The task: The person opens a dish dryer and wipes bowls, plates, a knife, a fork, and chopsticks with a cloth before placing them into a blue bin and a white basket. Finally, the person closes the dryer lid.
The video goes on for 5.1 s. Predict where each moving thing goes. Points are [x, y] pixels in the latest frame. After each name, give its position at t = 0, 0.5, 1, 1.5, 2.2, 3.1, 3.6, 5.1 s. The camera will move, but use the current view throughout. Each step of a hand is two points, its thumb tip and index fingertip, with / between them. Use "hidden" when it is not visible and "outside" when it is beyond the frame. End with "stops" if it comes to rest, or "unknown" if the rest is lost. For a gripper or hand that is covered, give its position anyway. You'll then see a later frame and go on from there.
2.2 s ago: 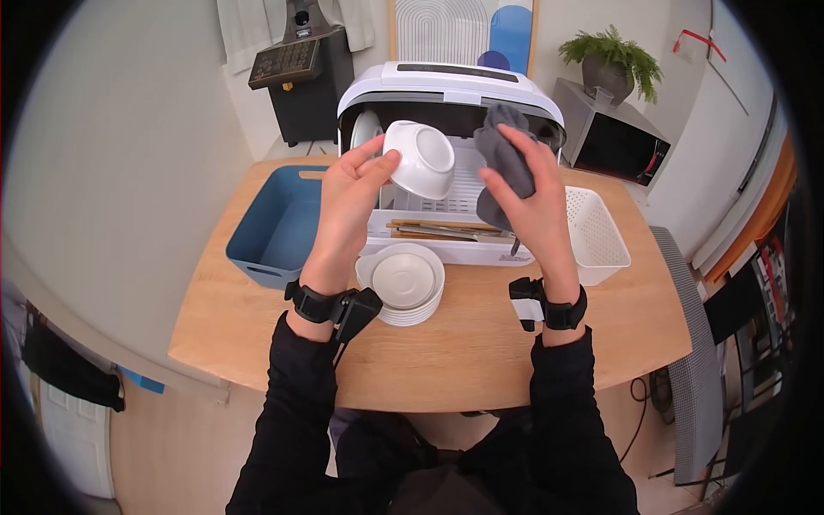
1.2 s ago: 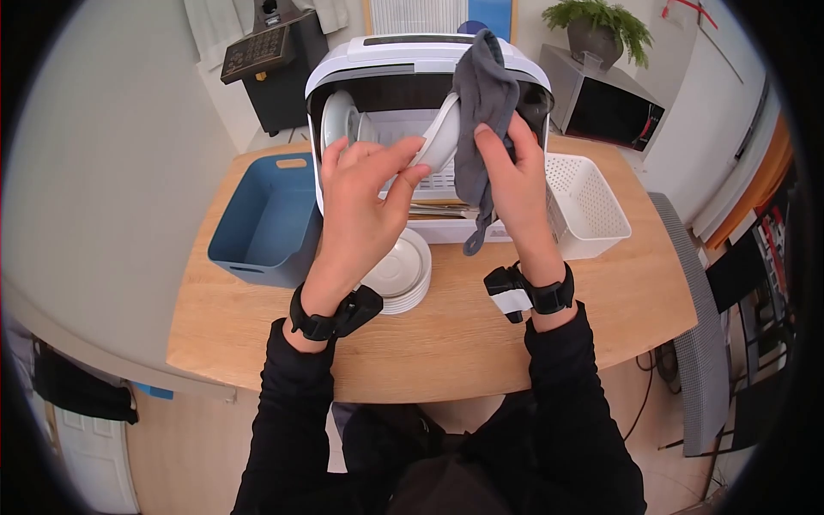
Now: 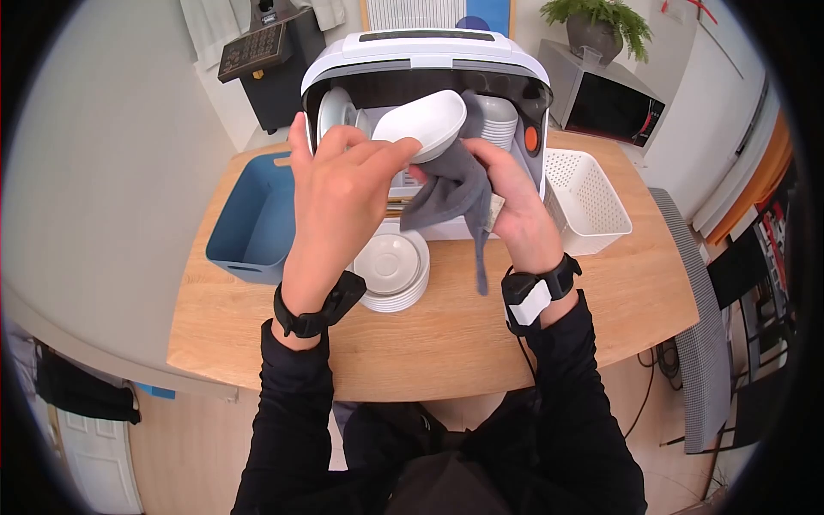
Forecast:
gray cloth: [453, 189] [429, 148] [454, 176] [547, 124] [643, 157] [594, 198] [571, 195] [438, 128]
small white bowl: [420, 125] [409, 141] [461, 210] [494, 236] hidden hidden hidden [580, 212]
small white bowl: [497, 109] [497, 109] [497, 109] [497, 109] [497, 109] [497, 109] [493, 109] [430, 113]
left hand: [386, 163]/[413, 148] [405, 192]/[428, 187] [418, 199]/[444, 197] [464, 257]/[481, 251] [591, 203]/[592, 208] [528, 173]/[509, 170] [473, 107]/[459, 118] [413, 155]/[406, 120]
right hand: [455, 143]/[427, 137] [470, 169]/[441, 149] [486, 181]/[460, 171] [580, 150]/[563, 118] [665, 181]/[655, 153] [607, 212]/[602, 190] [583, 205]/[585, 186] [456, 145]/[447, 119]

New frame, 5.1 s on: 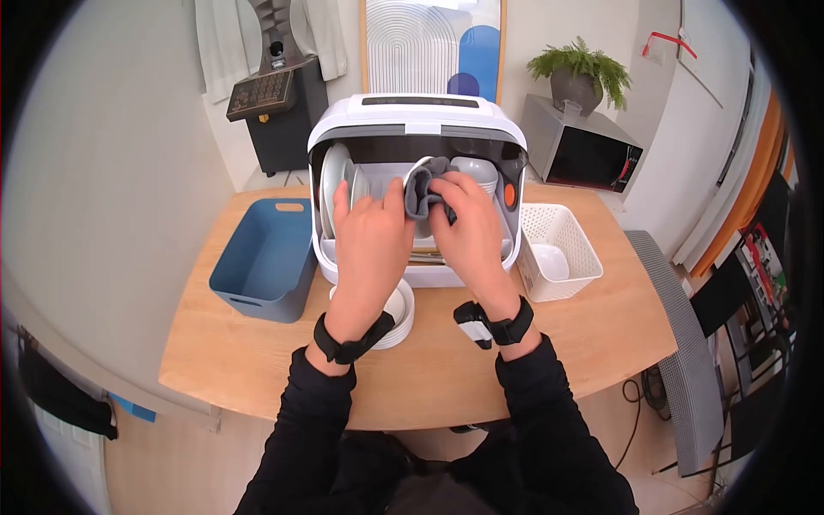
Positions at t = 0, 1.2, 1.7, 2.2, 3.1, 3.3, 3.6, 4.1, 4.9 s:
gray cloth: [425, 191] [464, 150] [434, 190] [439, 190] [450, 179] [449, 181] [442, 177] [470, 187] [433, 193]
small white bowl: [418, 178] [431, 202] [431, 252] [430, 239] [423, 217] [425, 219] [426, 224] [428, 196] [423, 238]
left hand: [403, 213]/[399, 184] [383, 190]/[381, 176] [406, 220]/[407, 208] [397, 220]/[399, 202] [398, 208]/[393, 192] [391, 204]/[393, 187] [395, 208]/[396, 190] [408, 208]/[406, 186] [396, 213]/[403, 196]
right hand: [439, 206]/[433, 183] [461, 195]/[444, 169] [439, 224]/[437, 203] [445, 219]/[447, 190] [449, 197]/[446, 167] [437, 202]/[434, 185] [437, 204]/[435, 179] [454, 188]/[456, 167] [439, 224]/[425, 195]

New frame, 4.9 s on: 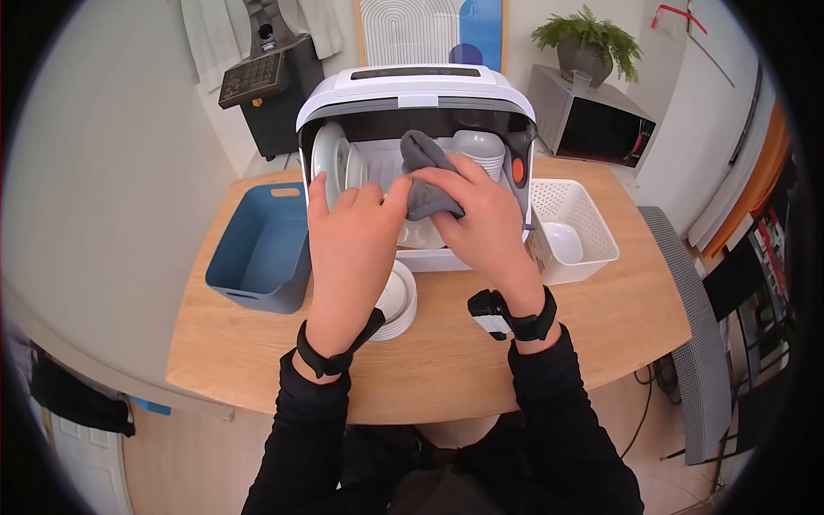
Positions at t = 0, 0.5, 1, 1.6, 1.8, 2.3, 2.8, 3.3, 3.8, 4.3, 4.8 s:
gray cloth: [429, 174] [458, 153] [465, 149] [461, 153] [441, 172] [433, 167] [465, 158] [452, 167] [454, 247] [634, 236] [628, 256]
small white bowl: [421, 224] [420, 194] [422, 188] [415, 174] [406, 169] [377, 161] [425, 167] [422, 167] [457, 168] [598, 216] [579, 247]
left hand: [388, 199]/[394, 180] [394, 190]/[386, 177] [391, 186]/[384, 167] [389, 173]/[381, 164] [391, 164]/[405, 194] [349, 163]/[375, 167] [412, 203]/[405, 213] [406, 210]/[404, 208] [436, 188]/[434, 180] [567, 228]/[574, 222] [560, 239]/[563, 239]
right hand: [437, 208]/[420, 177] [447, 184]/[445, 151] [457, 185]/[448, 146] [459, 189]/[445, 145] [442, 190]/[422, 156] [441, 199]/[419, 164] [456, 182]/[444, 131] [434, 189]/[436, 126] [464, 218]/[469, 179] [639, 229]/[666, 192] [635, 255]/[640, 227]

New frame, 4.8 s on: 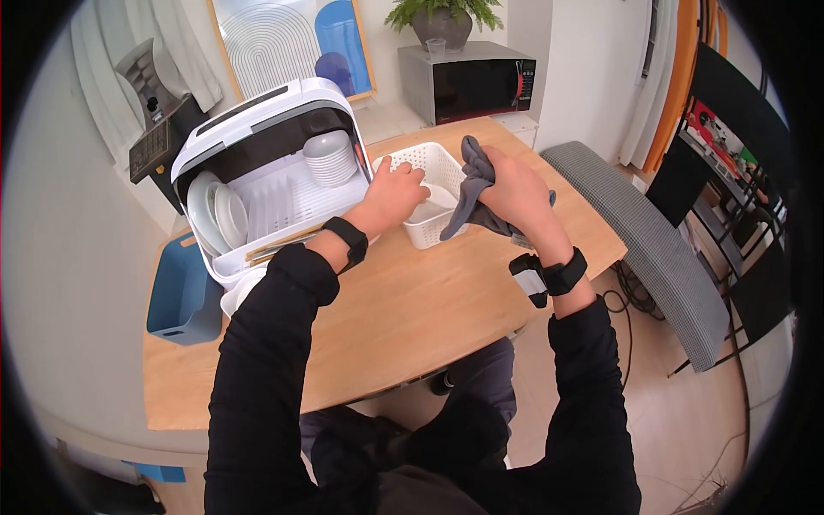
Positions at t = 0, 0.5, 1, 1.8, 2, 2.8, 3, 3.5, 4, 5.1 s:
gray cloth: [475, 191] [471, 193] [419, 193] [360, 192] [361, 189] [270, 162] [268, 162] [249, 200] [247, 187] [263, 188]
small white bowl: [434, 201] [435, 200] [409, 200] stops
small white bowl: [326, 145] [326, 145] [326, 145] [321, 144] [318, 144] [237, 226] [242, 230] [237, 244] [222, 226] [222, 193]
left hand: [412, 201]/[417, 200] [409, 209]/[408, 207] [343, 189]/[339, 188] [307, 153]/[301, 160] [303, 145]/[298, 154] [224, 224]/[216, 241] [221, 223]/[216, 240] [226, 229]/[218, 240] [212, 216]/[204, 225] [209, 206]/[220, 224]
right hand: [482, 187]/[480, 157] [480, 186]/[476, 156] [425, 194]/[426, 143] [372, 198]/[359, 199] [373, 196]/[358, 196] [263, 184]/[274, 141] [266, 189]/[271, 148] [262, 222]/[246, 202] [252, 205]/[241, 181] [255, 189]/[255, 155]

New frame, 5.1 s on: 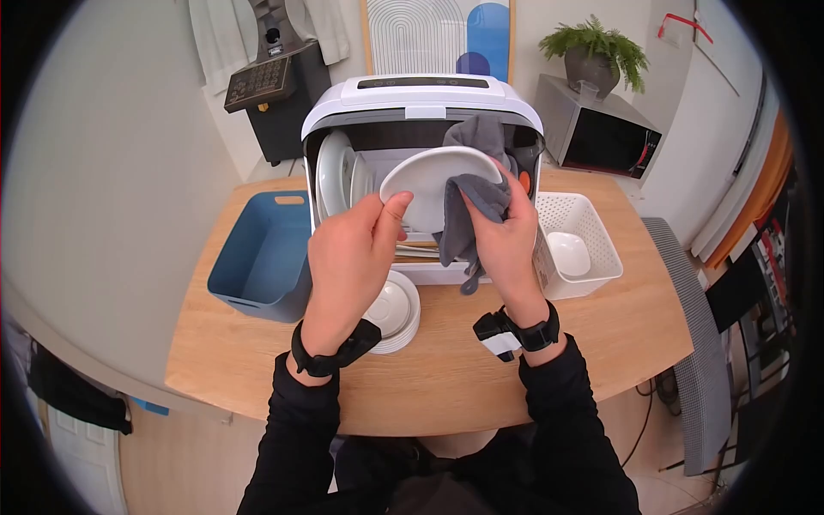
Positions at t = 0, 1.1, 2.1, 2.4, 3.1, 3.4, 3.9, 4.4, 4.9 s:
gray cloth: [471, 200] [449, 185] [472, 223] [476, 212] [480, 220] [501, 215] [498, 207] [468, 204] [476, 206]
small white bowl: [431, 188] [420, 198] [446, 180] [449, 185] [444, 178] [449, 195] [461, 193] [433, 221] [435, 198]
left hand: [403, 195]/[394, 217] [424, 228]/[426, 214] [424, 227]/[432, 208] [425, 235]/[433, 213] [414, 231]/[434, 211] [399, 237]/[421, 221] [411, 222]/[407, 178] [398, 218]/[405, 188] [413, 218]/[403, 183]
right hand: [458, 195]/[473, 155] [444, 215]/[440, 175] [465, 189]/[437, 193] [474, 182]/[460, 171] [478, 177]/[459, 171] [506, 162]/[473, 159] [482, 177]/[484, 166] [450, 208]/[465, 189] [466, 191]/[476, 172]

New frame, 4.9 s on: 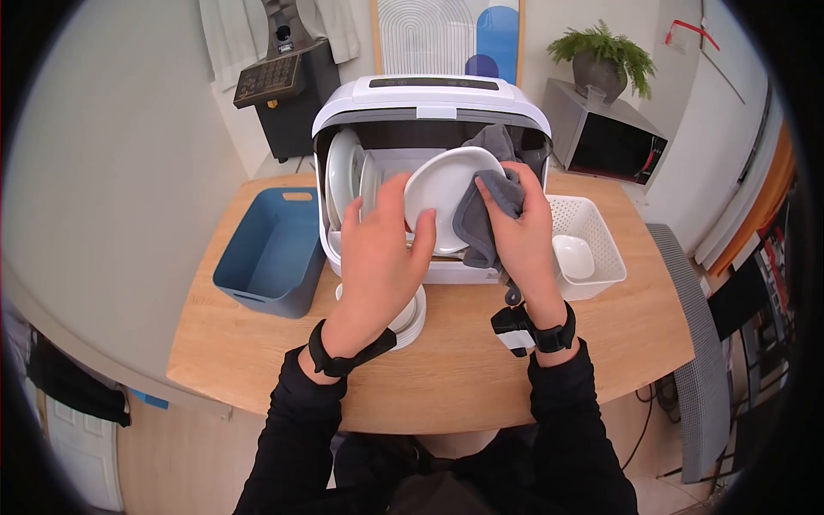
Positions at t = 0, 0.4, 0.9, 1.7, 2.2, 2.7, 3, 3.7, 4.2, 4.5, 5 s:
gray cloth: [485, 206] [462, 200] [476, 201] [510, 270] [632, 270] [628, 278] [629, 276] [605, 268] [596, 267] [594, 264] [596, 256]
small white bowl: [445, 197] [437, 233] [446, 218] [477, 215] [587, 235] [573, 253] stops
small white bowl: [502, 163] [502, 163] [502, 163] [502, 163] [502, 163] [502, 163] [502, 163] [502, 163] [502, 163] [499, 162] [478, 177]
left hand: [424, 216]/[415, 181] [416, 217]/[419, 188] [422, 230]/[419, 201] [449, 218]/[441, 187] [578, 212]/[579, 198] [569, 233]/[568, 225] [566, 227]/[563, 223] [548, 208]/[542, 204] [484, 163]/[460, 171] [481, 162]/[465, 172] [448, 165]/[439, 181]
right hand: [476, 191]/[486, 173] [461, 210]/[465, 187] [452, 218]/[475, 184] [501, 227]/[517, 237] [635, 237]/[636, 239] [639, 247]/[636, 249] [638, 246]/[636, 247] [612, 240]/[614, 237] [598, 262]/[604, 237] [598, 259]/[601, 243] [602, 249]/[603, 228]

